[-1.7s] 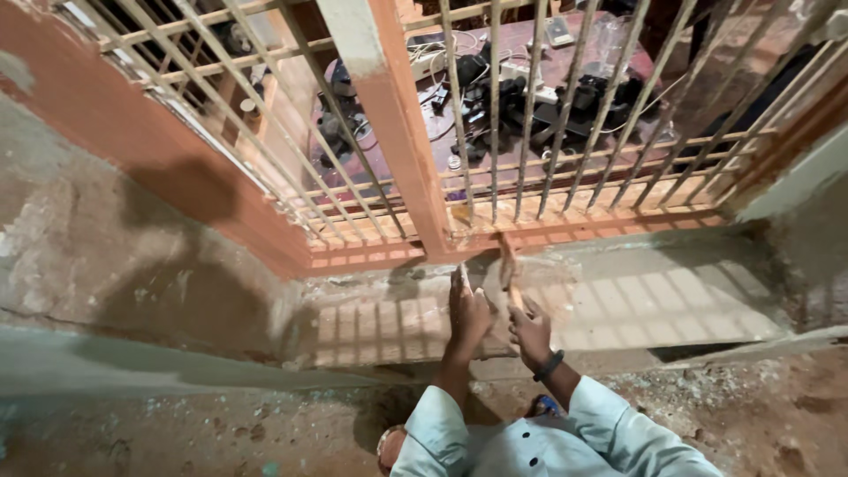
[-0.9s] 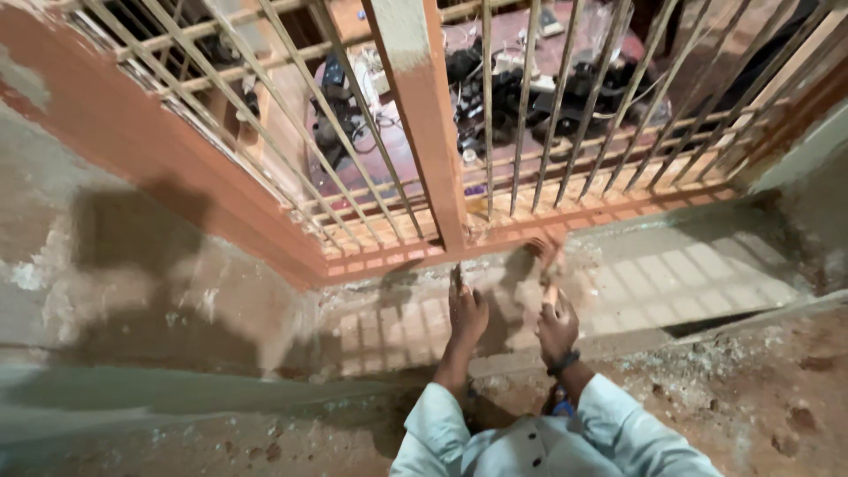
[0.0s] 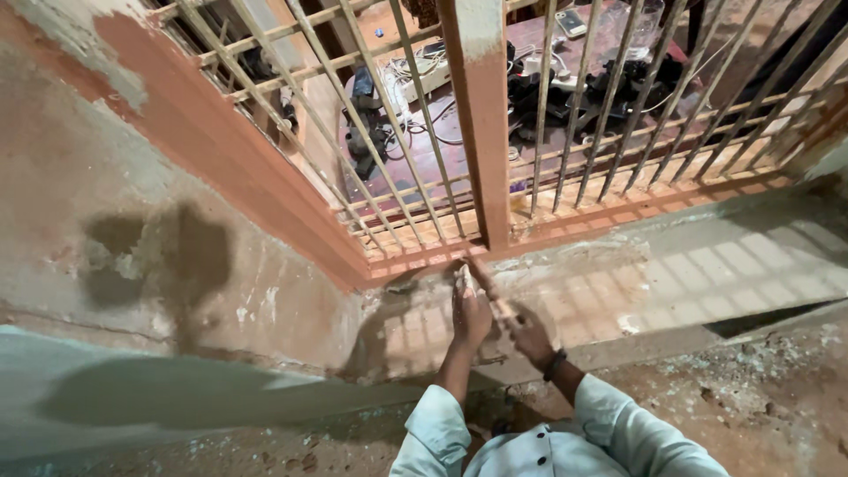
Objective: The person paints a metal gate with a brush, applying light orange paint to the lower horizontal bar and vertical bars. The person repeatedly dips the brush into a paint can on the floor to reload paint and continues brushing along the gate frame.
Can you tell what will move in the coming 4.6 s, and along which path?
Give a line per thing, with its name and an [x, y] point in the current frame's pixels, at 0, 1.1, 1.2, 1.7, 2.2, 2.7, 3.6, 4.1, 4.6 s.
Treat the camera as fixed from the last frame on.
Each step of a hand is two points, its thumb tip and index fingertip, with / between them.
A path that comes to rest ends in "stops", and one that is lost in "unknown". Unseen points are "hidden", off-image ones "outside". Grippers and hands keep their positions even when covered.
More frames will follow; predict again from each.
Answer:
wide paintbrush with wooden handle: [492, 291] [569, 276] [598, 272] [704, 267] [592, 273] [628, 278] [582, 280] [632, 266] [715, 261]
left hand: [480, 290]/[465, 266] [523, 290]/[513, 266] [532, 288]/[521, 264] [584, 277]/[578, 253] [576, 269]/[567, 242] [583, 266]/[579, 240] [543, 283]/[534, 257] [574, 278]/[566, 253] [593, 276]/[582, 251]
right hand: [502, 310]/[501, 292] [573, 303]/[572, 294] [597, 300]/[600, 285] [674, 281]/[705, 270] [589, 298]/[591, 289] [639, 300]/[636, 285] [588, 299]/[583, 287] [647, 286]/[636, 280] [703, 283]/[716, 272]

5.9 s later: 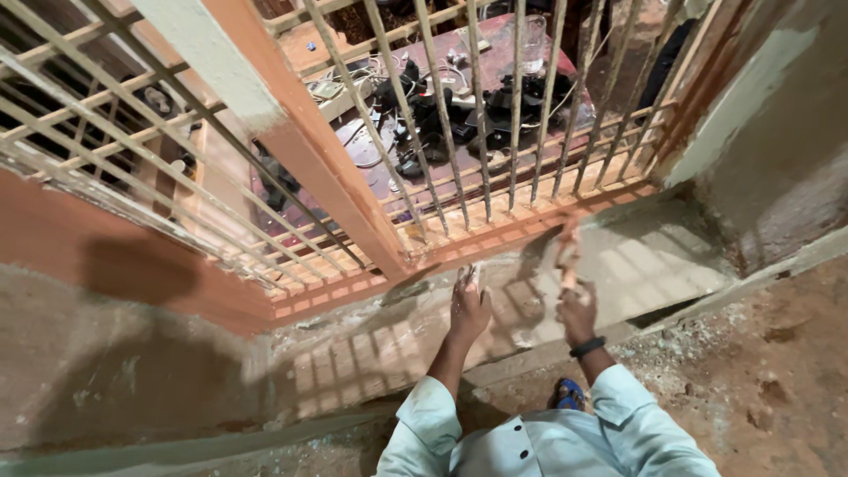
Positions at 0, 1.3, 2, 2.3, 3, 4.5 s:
wide paintbrush with wooden handle: [568, 257] [454, 287] [534, 269] [455, 318] [460, 296] [540, 263]
left hand: [486, 289]/[476, 264] [445, 301]/[433, 277] [450, 300]/[443, 274] [444, 303]/[438, 277] [423, 318]/[416, 293] [497, 285]/[484, 262]
right hand: [560, 280]/[579, 266] [467, 320]/[470, 303] [522, 292]/[542, 281] [459, 332]/[457, 315] [461, 320]/[471, 304] [545, 290]/[544, 275]

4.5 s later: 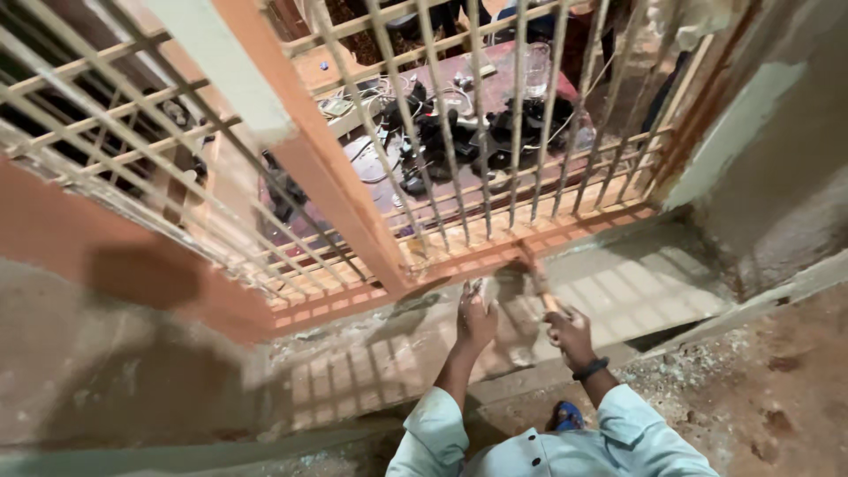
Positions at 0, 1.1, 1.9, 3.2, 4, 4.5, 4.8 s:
wide paintbrush with wooden handle: [539, 281] [556, 281] [554, 286] [561, 277] [523, 297] [461, 309] [435, 317]
left hand: [496, 302]/[484, 279] [512, 287]/[503, 265] [492, 303]/[481, 280] [485, 306]/[479, 283] [455, 313]/[447, 293] [431, 328]/[424, 300] [413, 331]/[409, 304]
right hand: [544, 307]/[543, 293] [558, 315]/[562, 303] [553, 310]/[560, 299] [571, 302]/[561, 295] [525, 317]/[529, 302] [461, 334]/[467, 314] [446, 342]/[450, 321]

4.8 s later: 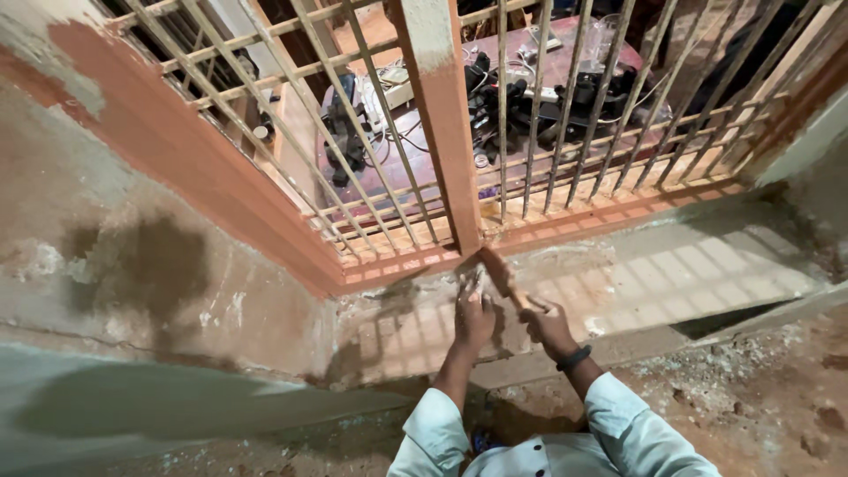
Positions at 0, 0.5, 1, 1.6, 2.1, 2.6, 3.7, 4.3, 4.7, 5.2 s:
wide paintbrush with wooden handle: [506, 282] [532, 275] [477, 353] [462, 435] [454, 453] [463, 454] [503, 339] [536, 255] [541, 257] [530, 250]
left hand: [484, 294]/[482, 268] [479, 291]/[469, 268] [421, 346]/[404, 331] outside outside outside [450, 426]/[424, 415] [468, 317]/[458, 313] [479, 280]/[459, 262] [475, 273]/[460, 264]
right hand: [519, 307]/[520, 288] [531, 302]/[537, 280] [505, 372]/[479, 363] [486, 441]/[472, 426] [453, 448]/[448, 449] [462, 430]/[462, 434] [567, 327]/[543, 336] [614, 247]/[580, 256] [616, 243]/[577, 250] [587, 249]/[572, 250]

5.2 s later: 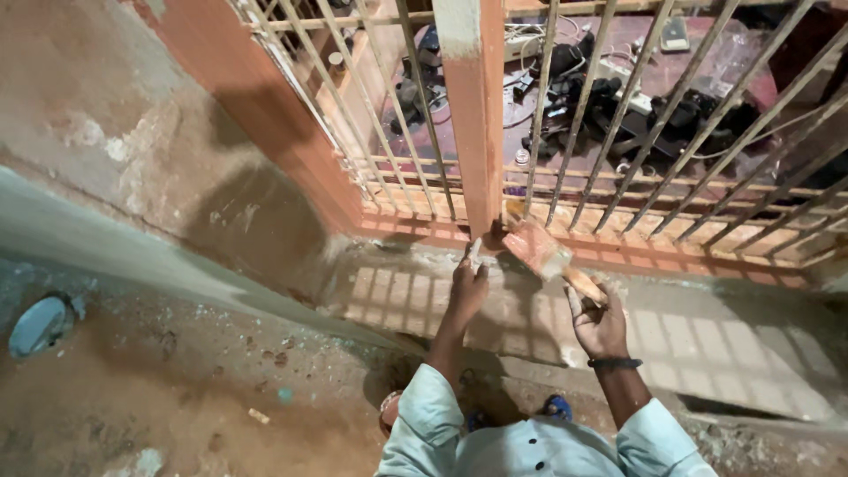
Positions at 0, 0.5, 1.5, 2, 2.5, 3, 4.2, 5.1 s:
wide paintbrush with wooden handle: [551, 258] [540, 265] [532, 241] [521, 239] [522, 238] [522, 239] [529, 237] [522, 231]
left hand: [487, 260]/[478, 246] [484, 265]/[473, 257] [492, 277]/[475, 269] [498, 272]/[481, 262] [491, 274]/[472, 253] [495, 269]/[477, 248] [483, 246]/[461, 220] [483, 238]/[465, 213]
right hand: [608, 279]/[593, 275] [586, 284]/[576, 274] [559, 251]/[555, 246] [549, 247]/[537, 252] [560, 245]/[553, 242] [558, 242]/[551, 239] [571, 237]/[561, 238] [556, 263]/[548, 253]

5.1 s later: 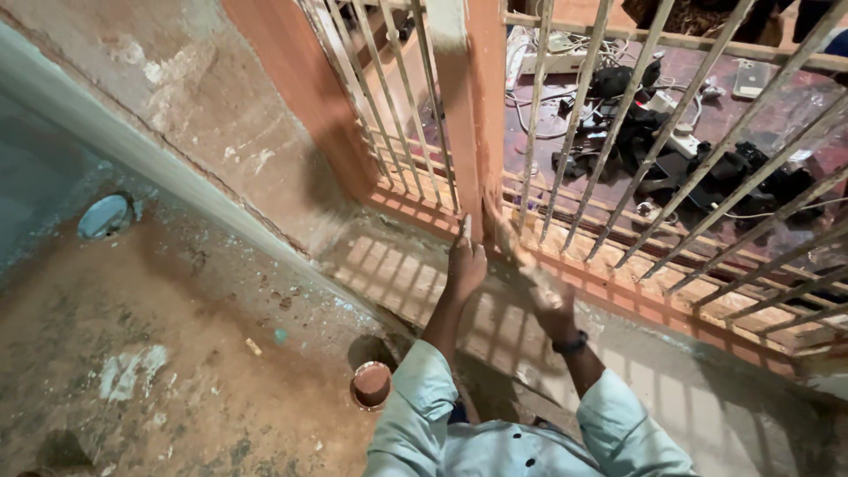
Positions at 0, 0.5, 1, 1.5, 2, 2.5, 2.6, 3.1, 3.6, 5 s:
wide paintbrush with wooden handle: [513, 245] [520, 224] [514, 248] [533, 193] [523, 243] [516, 218] [520, 209] [511, 247] [516, 235] [512, 232]
left hand: [476, 242]/[466, 213] [475, 245]/[465, 216] [471, 250]/[469, 224] [471, 248]/[468, 220] [473, 249]/[469, 221] [472, 248]/[468, 221] [472, 248]/[468, 221] [474, 249]/[472, 223] [479, 253]/[474, 227] [483, 253]/[478, 229]
right hand: [536, 285]/[531, 273] [532, 267]/[531, 259] [534, 285]/[532, 273] [577, 247]/[571, 233] [563, 270]/[555, 265] [534, 257]/[533, 251] [541, 265]/[540, 252] [524, 290]/[521, 274] [525, 264]/[524, 253] [525, 267]/[519, 259]

